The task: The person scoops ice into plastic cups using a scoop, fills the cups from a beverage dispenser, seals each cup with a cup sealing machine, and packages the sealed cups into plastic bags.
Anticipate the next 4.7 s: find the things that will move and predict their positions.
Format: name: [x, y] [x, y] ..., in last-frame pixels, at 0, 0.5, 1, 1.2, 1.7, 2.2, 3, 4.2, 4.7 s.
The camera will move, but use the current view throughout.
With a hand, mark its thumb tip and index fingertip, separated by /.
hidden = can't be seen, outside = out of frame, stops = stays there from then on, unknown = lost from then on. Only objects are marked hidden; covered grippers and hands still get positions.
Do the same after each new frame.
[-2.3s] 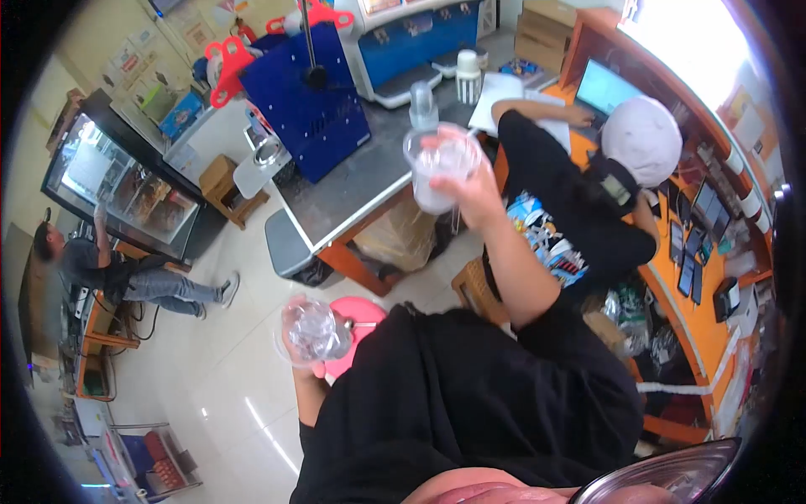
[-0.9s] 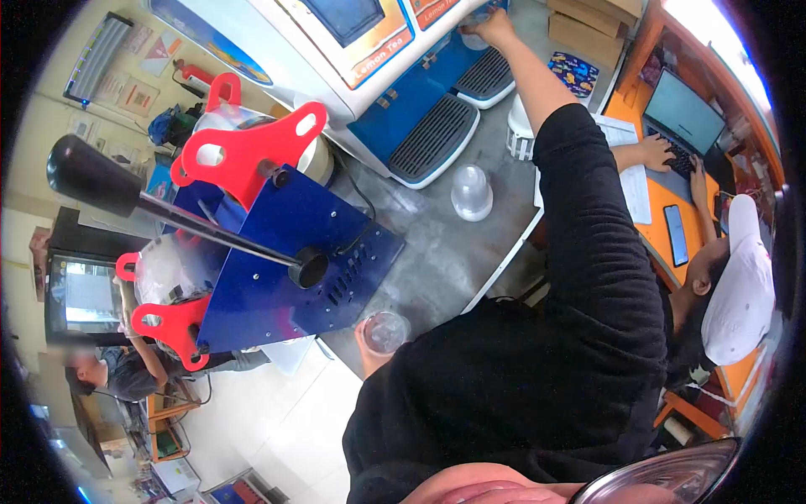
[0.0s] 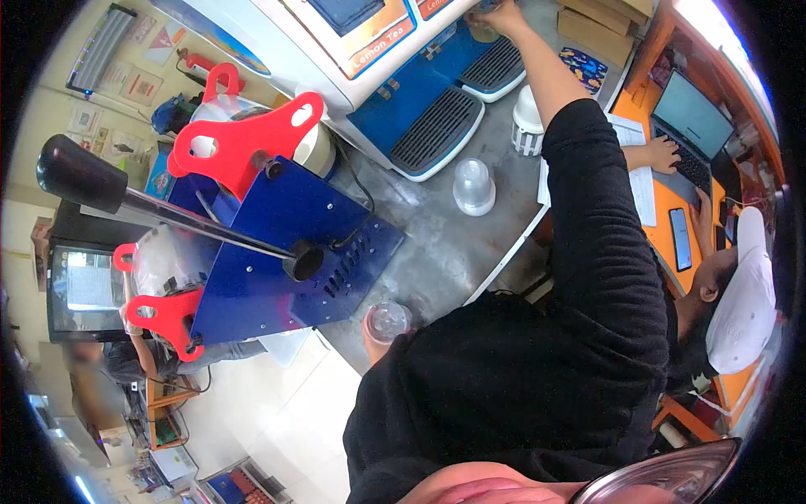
clear plastic cup: [484, 23] [482, 23] [483, 22] [484, 22] [484, 26] [484, 24] [478, 111] [376, 322] [376, 322]
clear plastic cup: hidden hidden hidden hidden hidden hidden [374, 369] [371, 409] [440, 202]
right hand: [465, 9]/outside [464, 19]/[499, 0] [466, 19]/[495, 1] [473, 17]/outside [468, 15]/outside [471, 16]/outside [463, 119]/[475, 86] [409, 435]/[355, 387] [439, 237]/[459, 142]

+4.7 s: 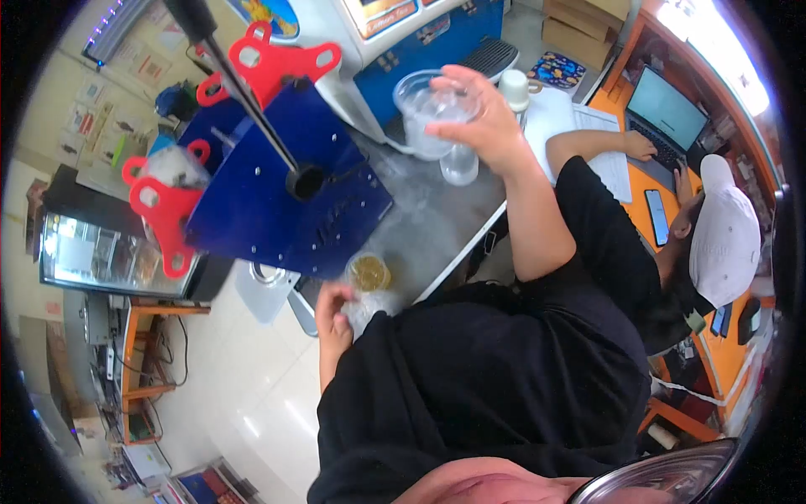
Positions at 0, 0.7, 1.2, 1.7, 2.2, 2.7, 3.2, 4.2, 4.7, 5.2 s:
clear plastic cup: [431, 111] [476, 17] [474, 20] [475, 23] [474, 23] [476, 24] [475, 25] [473, 24] [465, 44] [425, 242]
left hand: [341, 320]/[348, 288] [307, 330]/[327, 320] [316, 322]/[332, 313] [316, 319]/[333, 311] [313, 321]/[330, 313] [351, 302]/[334, 288] [375, 305]/[338, 280] [351, 291]/[334, 277] [329, 302]/[330, 301] [380, 396]/[351, 356]
right hand: [430, 131]/[446, 73] [460, 17]/[491, 3] [464, 14]/[484, 0] [469, 16]/[480, 2] [465, 19]/[485, 1] [465, 16]/outside [465, 17]/[482, 1] [459, 18]/[485, 0] [451, 43]/[486, 23] [417, 263]/[437, 189]

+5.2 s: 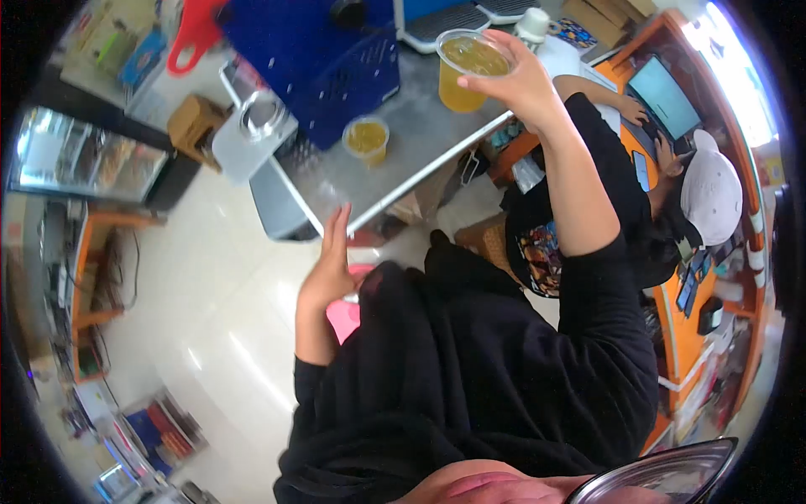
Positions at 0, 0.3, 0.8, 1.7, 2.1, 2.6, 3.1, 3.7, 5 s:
clear plastic cup: [470, 69] [406, 211] [344, 347] [314, 369] [238, 235] [212, 106] [241, 114] [223, 114] [223, 114]
silver sliding tray of the cup sealer: [253, 134] [253, 134] [253, 134] [253, 134] [243, 141] [243, 137] [249, 139] [261, 143] [276, 127]
roll of sealing film with red knobs: hidden hidden hidden hidden hidden hidden hidden [203, 38] outside
left hand: [367, 268]/[346, 207] [402, 275]/[363, 225] [376, 356]/[332, 324] [228, 279]/[235, 265] [211, 172]/[225, 167] [221, 155]/[232, 154] [224, 158]/[237, 154] [225, 161]/[234, 159] [241, 141]/[248, 140]
right hand: [463, 82]/[485, 36] [414, 245]/[407, 160] [358, 378]/[332, 322] [318, 378]/[332, 337] [238, 254]/[270, 198] [214, 118]/[242, 84] [244, 131]/[273, 102] [205, 29]/[192, 5] outside

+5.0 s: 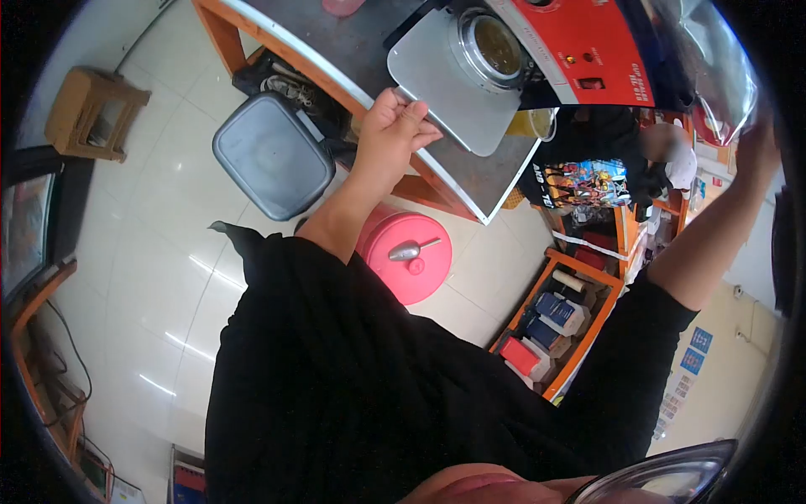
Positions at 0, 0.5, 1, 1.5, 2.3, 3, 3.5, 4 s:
silver sliding tray of the cup sealer: [458, 82] [505, 54] [519, 62] [530, 70] [484, 49] [523, 78] [560, 126] [586, 161]
metal sealer lever with black handle: hidden hidden hidden [709, 236] [723, 270] hidden hidden hidden
left hand: [422, 101]/[424, 99] [468, 40]/[467, 57] [461, 42]/[460, 63] [460, 39]/[458, 52] [437, 26]/[438, 37] [454, 36]/[456, 42] [427, 80]/[430, 89] [405, 129]/[413, 136]

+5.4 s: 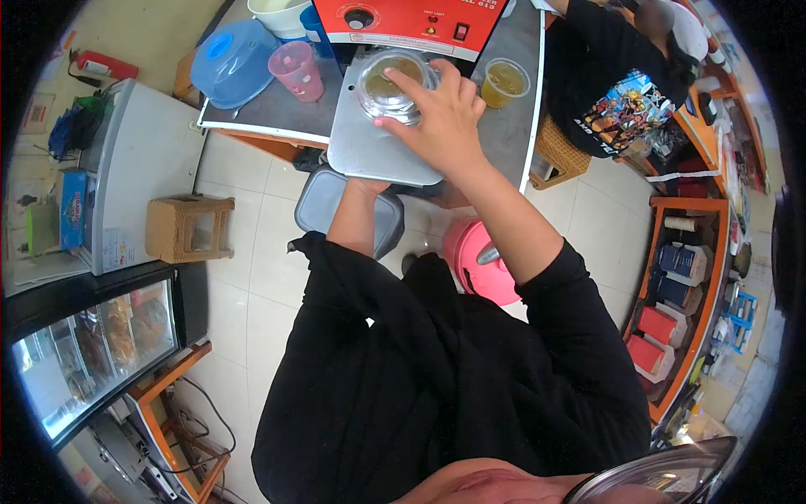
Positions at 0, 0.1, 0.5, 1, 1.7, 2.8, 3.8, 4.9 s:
clear plastic cup: [504, 83] [504, 83] [504, 83] [504, 83] [504, 83] [515, 81] [395, 73] [400, 92]
clear plastic cup: [395, 83] [390, 80] [454, 97] [426, 120] [503, 136] stops
left hand: [373, 120]/[397, 113] [371, 119]/[398, 111] [392, 187]/[403, 189] [330, 305]/[339, 278] [257, 313]/[314, 259] [311, 298]/[355, 271] [296, 307]/[344, 282] [318, 289]/[368, 271]
right hand: [386, 123]/[395, 77] [381, 122]/[392, 76] [438, 128]/[462, 83] [426, 157]/[435, 109] [496, 156]/[527, 131] [503, 89]/[535, 67] [368, 96]/[425, 43] outside

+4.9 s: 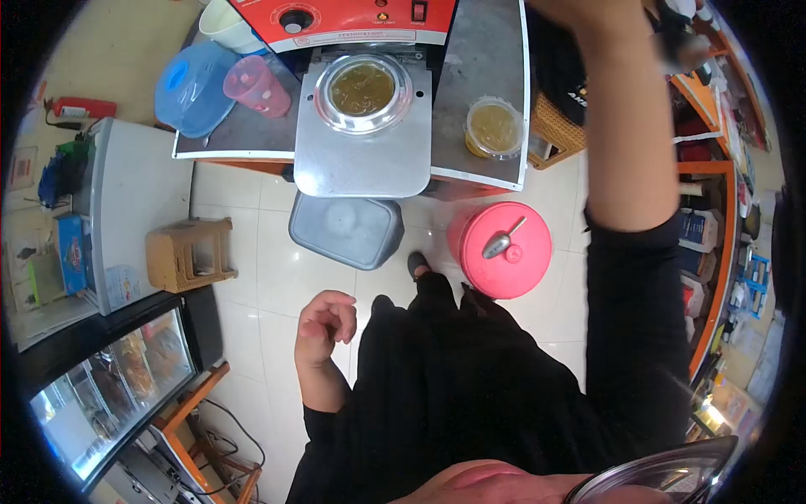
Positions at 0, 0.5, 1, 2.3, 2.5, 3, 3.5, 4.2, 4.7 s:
silver sliding tray of the cup sealer: [364, 131] [364, 131] [364, 131] [360, 104] [361, 74] [367, 60] stops
metal sealer lever with black handle: hidden hidden hidden hidden hidden hidden hidden [568, 29] [626, 30]

